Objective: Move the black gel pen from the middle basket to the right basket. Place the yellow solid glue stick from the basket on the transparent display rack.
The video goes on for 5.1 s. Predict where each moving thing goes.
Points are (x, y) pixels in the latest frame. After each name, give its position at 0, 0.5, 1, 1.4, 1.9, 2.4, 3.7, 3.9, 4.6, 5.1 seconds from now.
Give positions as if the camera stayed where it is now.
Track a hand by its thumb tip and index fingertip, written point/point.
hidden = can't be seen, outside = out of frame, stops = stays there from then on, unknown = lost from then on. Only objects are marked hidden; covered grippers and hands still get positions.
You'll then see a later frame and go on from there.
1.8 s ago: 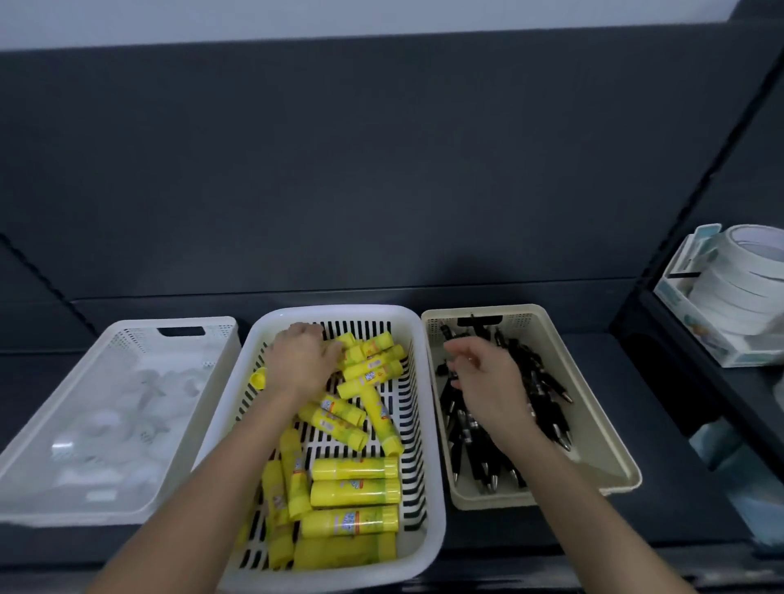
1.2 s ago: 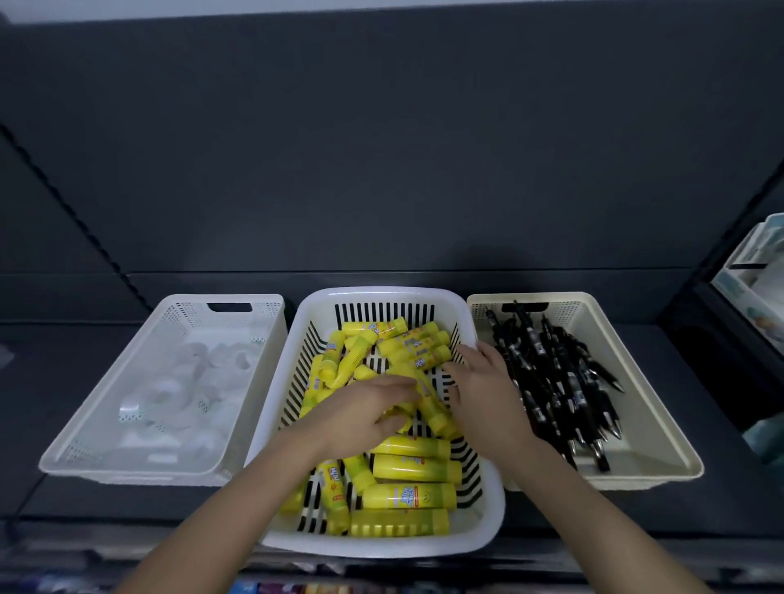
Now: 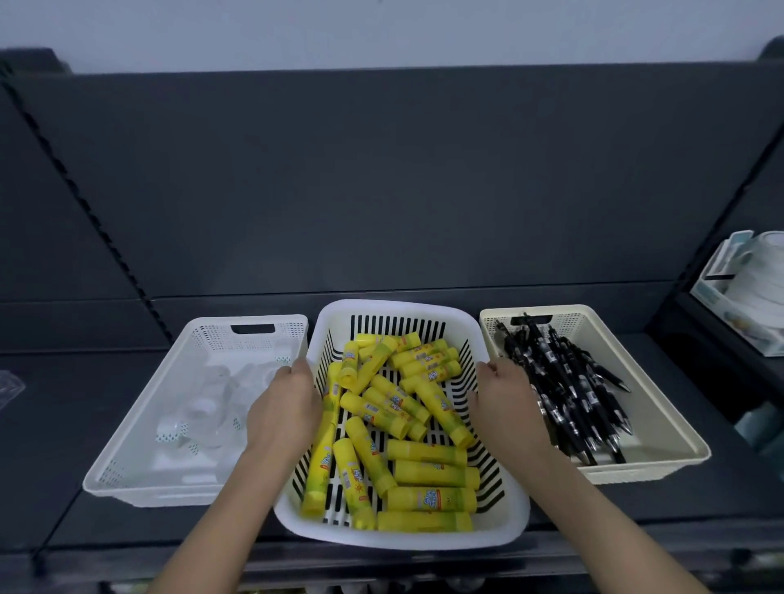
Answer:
white slotted basket: (398, 420) (389, 422) (379, 416) (361, 459) outside outside outside outside outside outside
left hand: (300, 385)/(300, 366) (299, 371)/(292, 370) (263, 373)/(259, 356) (193, 446)/(187, 419) outside outside outside outside outside outside
right hand: (493, 418)/(488, 400) (471, 366)/(478, 388) (478, 350)/(464, 356) (469, 359)/(454, 369) (326, 438)/(318, 449) outside outside outside outside outside

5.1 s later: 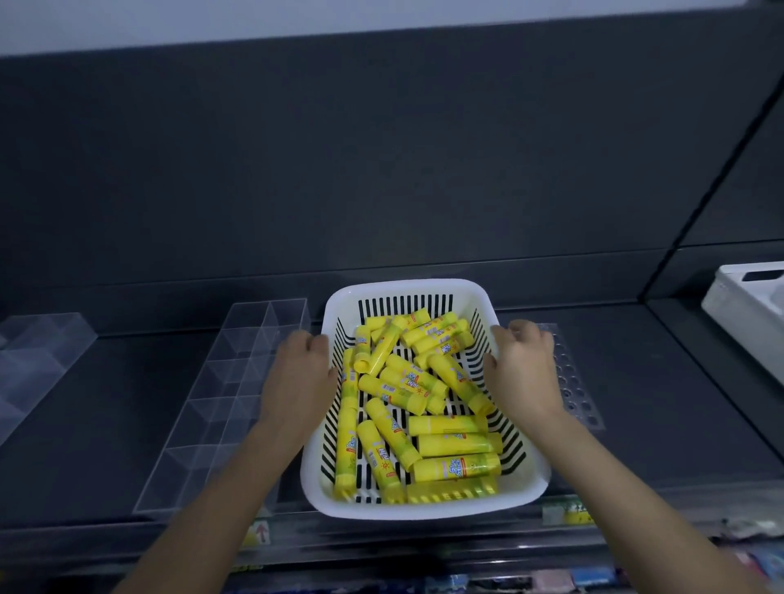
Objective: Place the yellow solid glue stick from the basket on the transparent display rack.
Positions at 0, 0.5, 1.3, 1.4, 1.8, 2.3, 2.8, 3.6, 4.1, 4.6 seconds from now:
yellow glue stick: (462, 383) (443, 372) (451, 348) (443, 346) (372, 328) (255, 290) (241, 303) (250, 305) stops
yellow glue stick: (392, 434) (396, 441) (389, 383) (378, 344) (275, 309) (165, 325) (159, 326) (188, 319) (263, 278) (269, 298)
yellow glue stick: (380, 461) (383, 469) (408, 403) (392, 368) (255, 327) (157, 343) (149, 346) (166, 330) (186, 301) (211, 300)
left hand: (331, 363)/(321, 344) (371, 446)/(407, 422) (389, 405)/(381, 392) (381, 382)/(366, 370) (286, 306)/(286, 316) (180, 317)/(162, 321) (168, 314)/(159, 317) (184, 297)/(199, 311) (191, 293)/(189, 303) (203, 296)/(194, 281)
right hand: (502, 361)/(500, 349) (470, 392)/(453, 379) (447, 341)/(438, 335) (438, 344)/(428, 332) (359, 301)/(357, 309) (246, 286)/(244, 278) (232, 291)/(232, 288) (207, 307)/(195, 295) (256, 279)/(266, 283) (274, 291)/(278, 289)

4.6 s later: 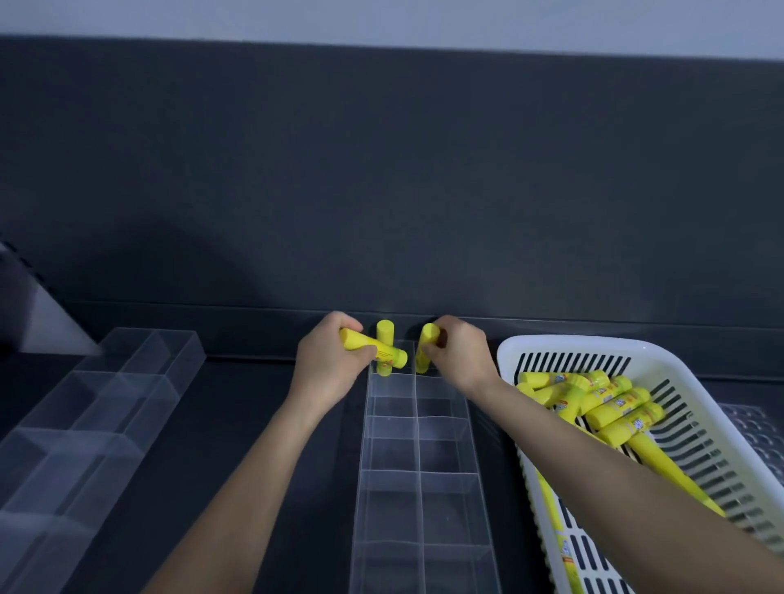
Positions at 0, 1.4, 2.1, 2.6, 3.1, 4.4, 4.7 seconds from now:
yellow glue stick: hidden hidden hidden (645, 450) (653, 456) (489, 348) (448, 351)
yellow glue stick: hidden hidden hidden (632, 472) (633, 481) (433, 385) (399, 384)
yellow glue stick: hidden hidden hidden (621, 501) (624, 503) (430, 415) (388, 423)
left hand: (371, 344)/(361, 326) (394, 346)/(398, 317) (482, 376)/(474, 351) (590, 477)/(608, 447) (584, 486)/(617, 452) (442, 374)/(434, 361) (401, 364)/(406, 370)
right hand: (432, 340)/(433, 337) (498, 378)/(486, 365) (580, 393)/(561, 377) (663, 456)/(644, 445) (682, 449)/(656, 431) (507, 339)/(508, 325) (460, 338)/(459, 322)

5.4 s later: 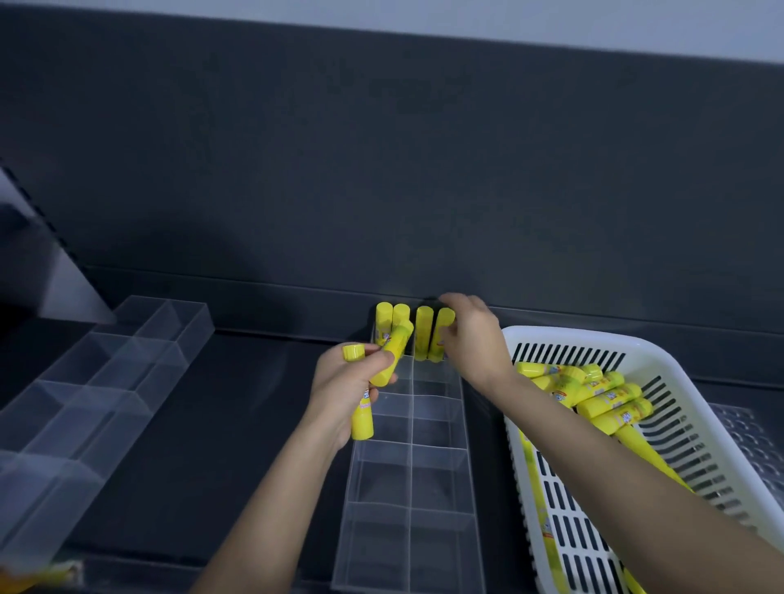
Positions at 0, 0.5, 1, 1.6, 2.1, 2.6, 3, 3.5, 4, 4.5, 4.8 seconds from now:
yellow glue stick: (392, 354) (429, 336) (418, 347) (409, 355) (396, 363) stops
yellow glue stick: (359, 393) (367, 373) (355, 356) (377, 355) stops
yellow glue stick: (670, 578) (670, 578) (670, 578) (670, 578) (670, 578) (670, 578) (670, 578) (670, 578) (670, 578) (624, 521) (622, 450)
yellow glue stick: (621, 516) (621, 516) (621, 516) (621, 516) (621, 516) (621, 516) (621, 516) (646, 516) (642, 475) (562, 434) (514, 392)
yellow glue stick: (641, 544) (641, 544) (641, 544) (641, 544) (641, 544) (641, 544) (641, 544) (648, 539) (634, 501) (567, 386) (487, 378)
left hand: (391, 356)/(386, 351) (377, 347)/(380, 347) (362, 357)/(373, 350) (376, 357)/(382, 338) (382, 362)/(383, 325) (437, 359)/(433, 330) (556, 434)/(557, 414) (670, 555)/(658, 508) (639, 514)/(647, 471) (619, 439)/(625, 430) (543, 403)/(549, 392)
right hand: (452, 328)/(440, 297) (422, 343)/(428, 335) (421, 337)/(426, 335) (411, 351)/(410, 342) (399, 354)/(397, 339) (479, 368)/(473, 351) (611, 477)/(600, 459) (768, 504)/(755, 478) (778, 509)/(756, 485) (632, 531)/(613, 517) (610, 444)/(606, 428)

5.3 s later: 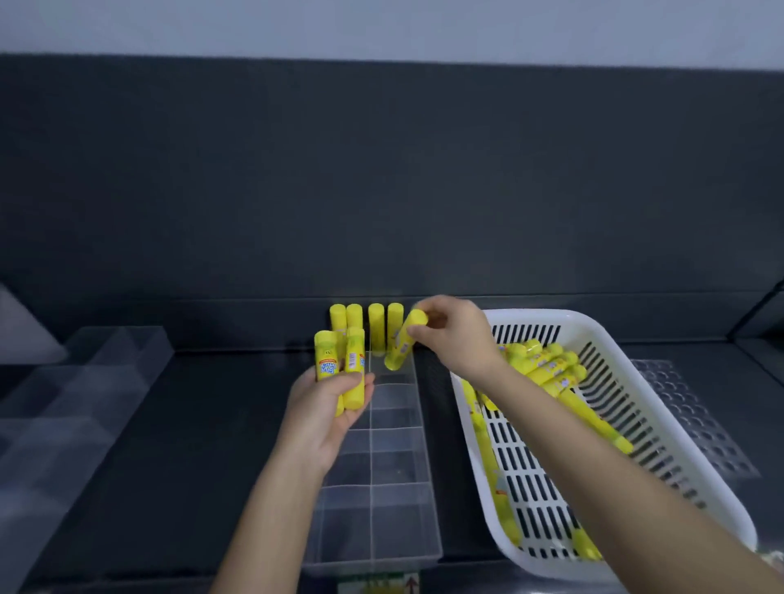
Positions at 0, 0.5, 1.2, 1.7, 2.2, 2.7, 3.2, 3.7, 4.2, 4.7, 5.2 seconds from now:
yellow glue stick: (405, 339) (376, 358) stops
yellow glue stick: (354, 369) (338, 380) (388, 344) (394, 355) stops
yellow glue stick: (328, 370) (300, 386) (326, 358) (340, 375) (329, 382) (331, 394) stops
yellow glue stick: hidden hidden hidden hidden hidden hidden hidden (580, 409) (575, 391) (566, 402) (565, 378)
yellow glue stick: hidden hidden hidden hidden hidden (501, 379) (501, 379) (508, 372) (515, 365) (501, 354) (507, 350)
left hand: (362, 374)/(363, 358) (336, 383)/(335, 379) (334, 348)/(349, 364) (343, 374)/(340, 372) (337, 375)/(317, 367) (338, 391)/(342, 363) (336, 396)/(332, 352) (438, 370)/(433, 339) (508, 380)/(493, 359) (499, 388)/(484, 349) (531, 355)/(512, 354)
right hand: (410, 328)/(412, 319) (383, 346)/(375, 341) (395, 357)/(398, 349) (394, 351)/(394, 337) (399, 347)/(400, 327) (404, 386)/(396, 382) (404, 385)/(394, 386) (495, 376)/(485, 362) (578, 395)/(563, 381) (577, 409)/(565, 405) (564, 390)/(550, 368)

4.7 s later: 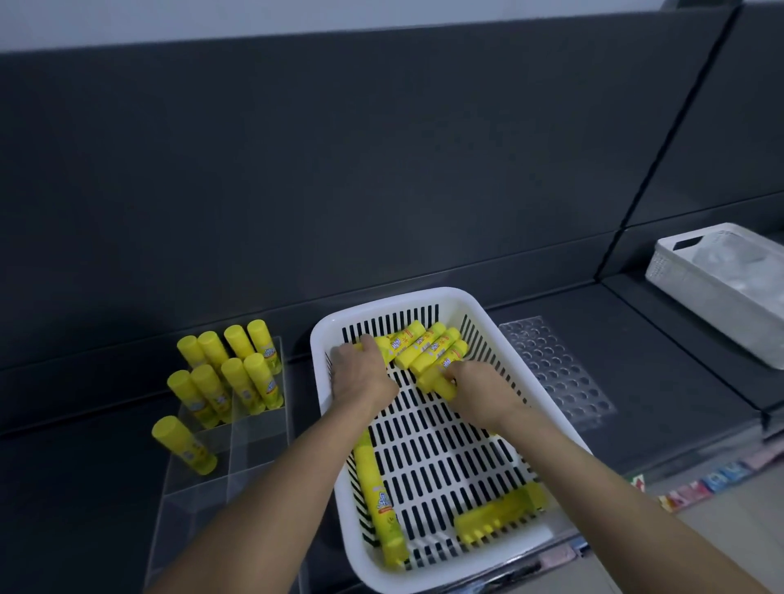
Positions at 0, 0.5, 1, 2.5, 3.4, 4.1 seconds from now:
yellow glue stick: (442, 386) (419, 370) (316, 378) (140, 484) stops
yellow glue stick: (381, 348) (368, 350) (278, 372) (122, 424) (271, 388) (279, 392)
yellow glue stick: hidden (356, 379) (268, 403) (119, 484) (210, 417) (245, 428)
left hand: (384, 384)/(366, 345) (394, 349)/(377, 351) (280, 348)/(287, 355) (136, 434)/(131, 426) (205, 399)/(205, 383) (237, 420)/(241, 390)
right hand: (459, 387)/(450, 385) (433, 377)/(416, 358) (326, 347)/(323, 328) (181, 405)/(193, 363) (257, 347)/(249, 372) (279, 389)/(284, 372)

